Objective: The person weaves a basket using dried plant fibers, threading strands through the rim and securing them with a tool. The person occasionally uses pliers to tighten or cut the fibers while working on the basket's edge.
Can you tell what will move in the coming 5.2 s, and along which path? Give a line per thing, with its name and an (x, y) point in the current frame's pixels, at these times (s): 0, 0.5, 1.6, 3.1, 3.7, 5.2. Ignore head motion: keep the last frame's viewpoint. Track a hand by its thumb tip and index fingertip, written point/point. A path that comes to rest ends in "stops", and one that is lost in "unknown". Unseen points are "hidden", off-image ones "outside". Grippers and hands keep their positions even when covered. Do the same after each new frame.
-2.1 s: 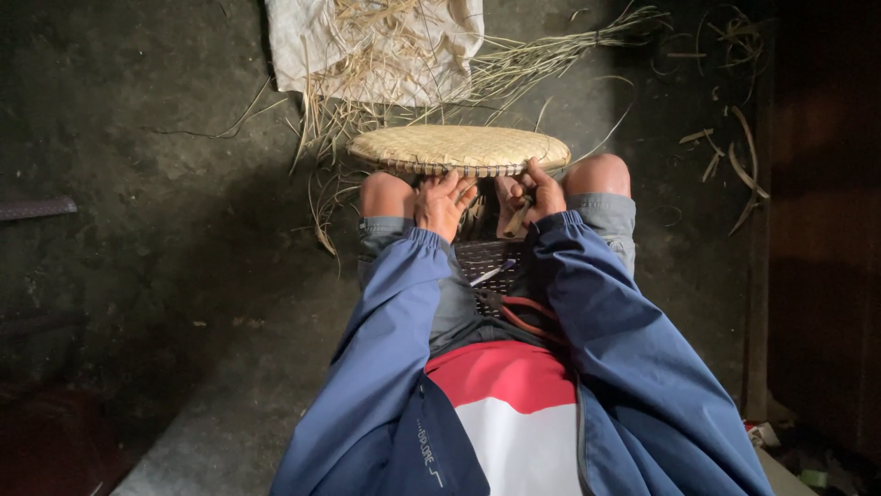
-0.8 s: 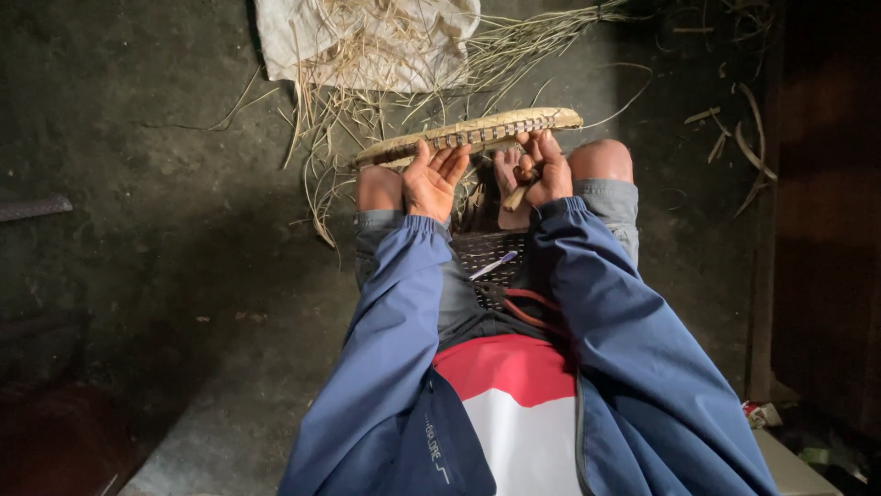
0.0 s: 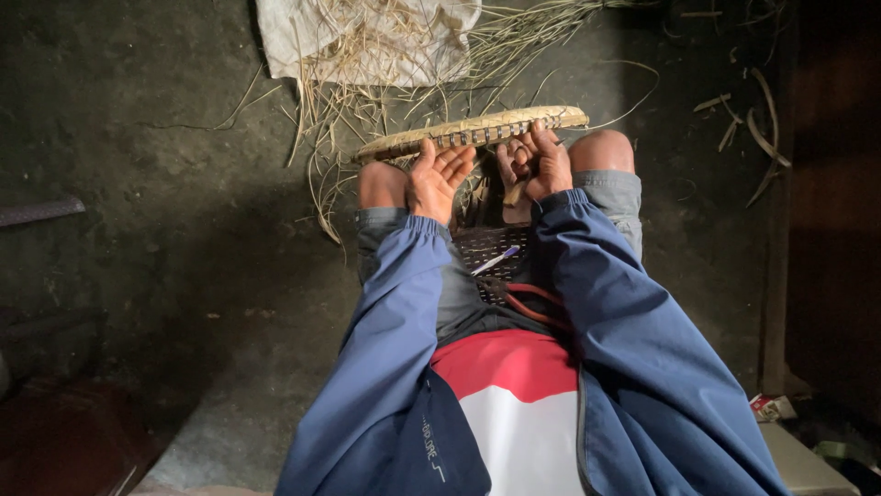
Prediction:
wooden-handled knife: (515, 193) (517, 194) (516, 196) (520, 200) (531, 138) (503, 106)
left hand: (423, 136)/(454, 149) (465, 156)/(441, 121) (446, 127)/(446, 128) (448, 131)/(448, 132) (453, 135)/(453, 129) (439, 138)/(449, 134)
right hand: (530, 121)/(532, 135) (524, 125)/(534, 141) (521, 126)/(531, 144) (524, 132)/(525, 143) (539, 165)/(513, 119) (447, 130)/(469, 139)

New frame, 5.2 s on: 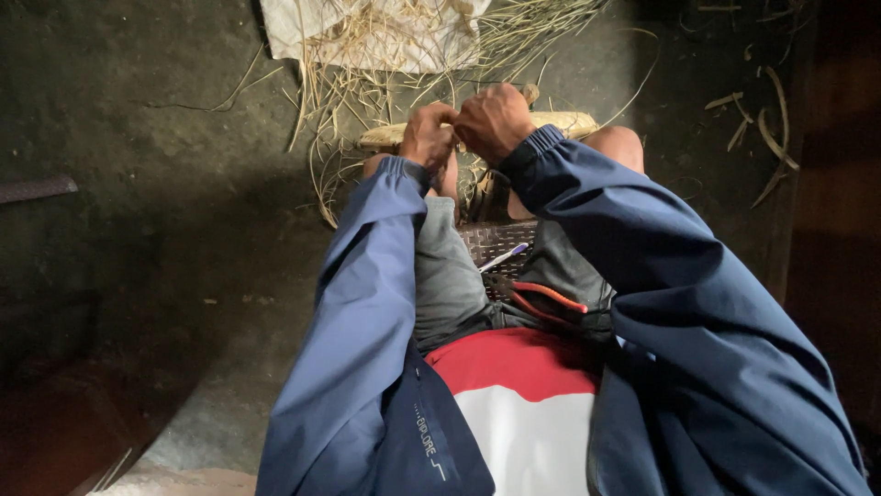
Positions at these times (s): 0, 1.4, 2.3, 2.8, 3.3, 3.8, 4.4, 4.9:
round woven basket tray: (476, 132) (495, 132) (535, 128) (554, 123) (537, 129) (530, 130) (516, 133) (515, 132)
wooden-handled knife: (523, 98) (567, 99) (555, 188) (559, 198) (558, 209) (539, 212) (563, 232) (562, 230)
left hand: (454, 129)/(465, 125) (458, 153)/(475, 125) (462, 156)/(468, 123) (485, 165)/(481, 164) (480, 137)/(496, 158) (490, 143)/(512, 158) (485, 139)/(506, 155) (494, 141)/(512, 158)
right hand: (463, 121)/(486, 131) (549, 129)/(545, 102) (556, 126)/(564, 136) (567, 133)/(572, 140) (543, 162)/(547, 151) (542, 231)/(536, 203) (567, 241)/(570, 237) (576, 253)/(578, 239)

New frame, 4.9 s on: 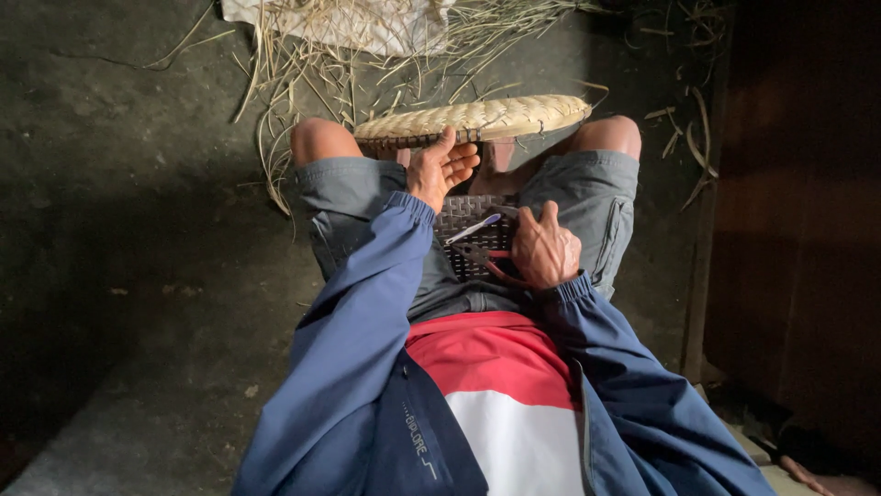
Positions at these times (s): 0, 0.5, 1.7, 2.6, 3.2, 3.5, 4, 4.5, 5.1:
round woven basket tray: (472, 120) (475, 122) (469, 127) (468, 128) (463, 129) (463, 131) (461, 134) (456, 131) (454, 121)
wooden-handled knife: (512, 214) (512, 215) (522, 240) stops
white and purple pen-like tool: (472, 229) (472, 229) (451, 231) (507, 145) (512, 142) (510, 139) (496, 141) (496, 124) (497, 102)
left hand: (453, 126)/(467, 146) (458, 130)/(469, 150) (469, 139)/(473, 148) (465, 144)/(470, 151) (466, 145)/(470, 154) (465, 149)/(473, 152) (467, 153)/(475, 153) (465, 152)/(474, 151) (439, 123)/(448, 135)
right hand: (524, 237)/(526, 225) (512, 239)/(512, 227) (461, 246)/(457, 235) (516, 154)/(520, 153) (521, 147)/(521, 146) (518, 129)/(514, 139) (510, 124)/(529, 140) (498, 129)/(511, 140) (493, 96)/(486, 98)

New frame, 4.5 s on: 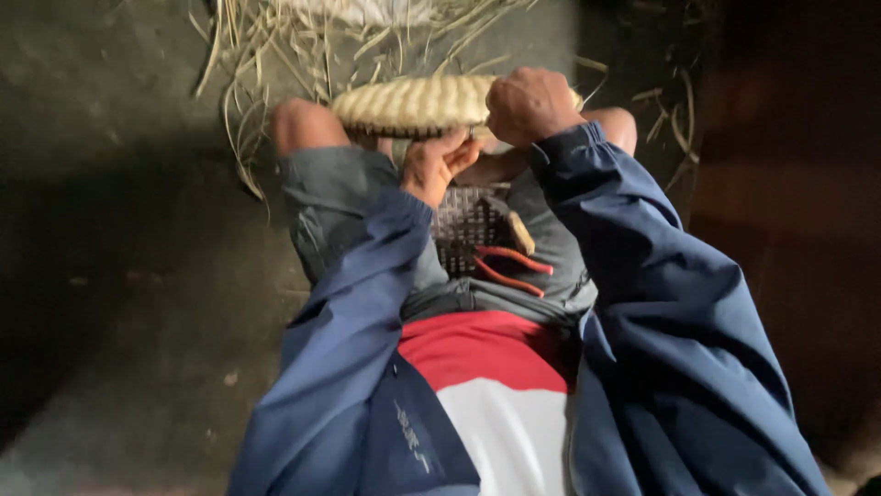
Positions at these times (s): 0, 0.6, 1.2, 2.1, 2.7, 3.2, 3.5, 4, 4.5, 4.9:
round woven basket tray: (452, 106) (451, 96) (451, 85) (468, 90) stops
white and purple pen-like tool: (497, 101) (499, 76) (510, 80) (494, 73) (523, 75) (515, 123) (515, 160) (516, 218) (495, 218) (498, 212)
left hand: (462, 130)/(470, 129) (435, 97)/(444, 111) (468, 113)/(473, 83) (485, 109)/(482, 82) (461, 109)/(475, 89) (488, 117)/(481, 96) (473, 115)/(480, 94) (470, 113)/(476, 89) stops
right hand: (498, 105)/(510, 118) (498, 70)/(490, 72) (508, 74)/(509, 73) (484, 54)/(497, 60) (519, 63)/(524, 76) (509, 117)/(505, 116) (659, 38)/(636, 86) (507, 219)/(506, 213) (499, 232)/(494, 221) (487, 258)/(496, 225)

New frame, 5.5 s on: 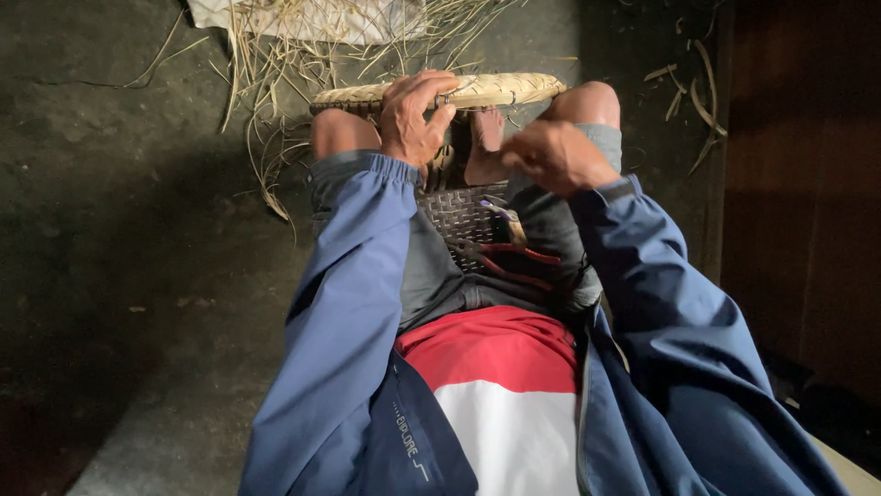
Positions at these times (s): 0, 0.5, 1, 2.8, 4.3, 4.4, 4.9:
long thin fiber strand: hidden hidden (490, 108) hidden (509, 266) stops
left hand: (448, 105)/(453, 82) (439, 108)/(450, 79) (460, 109)/(458, 109) (458, 115)/(458, 107) (462, 124)/(458, 118) stops
right hand: (506, 155)/(504, 156) (478, 84)/(479, 85) (514, 101)/(514, 98) (809, 32)/(811, 38) (475, 90)/(482, 87) stops

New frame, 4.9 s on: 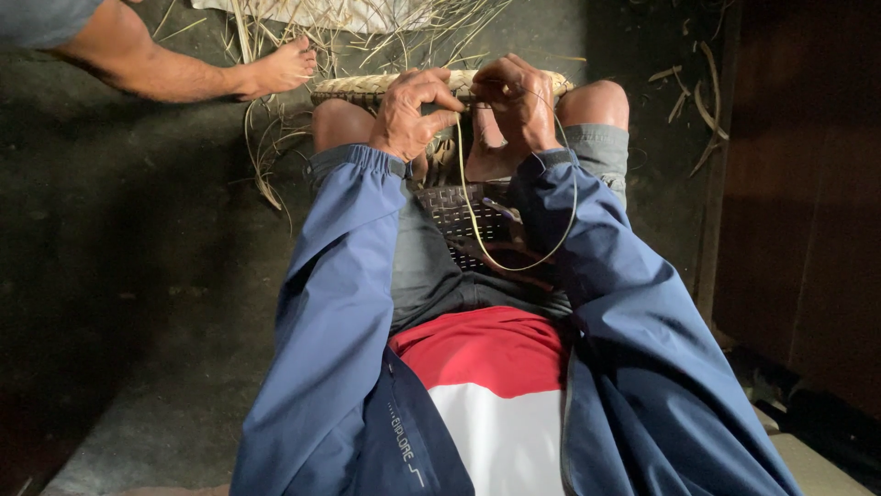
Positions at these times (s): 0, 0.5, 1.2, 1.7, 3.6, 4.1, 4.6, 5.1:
round woven basket tray: (443, 87) (442, 88) (446, 91) (447, 91) (465, 86) stops
long thin fiber strand: (501, 267) (501, 273) (496, 270) (513, 260) (468, 135) (468, 135) (465, 139) (472, 135)
right hand: (475, 84)/(480, 85) (472, 87)/(474, 94) (475, 90)/(478, 89) (479, 98)/(485, 90) (471, 130)/(474, 127) (466, 148)/(466, 141) (465, 142)/(464, 141) (467, 124)/(462, 116)

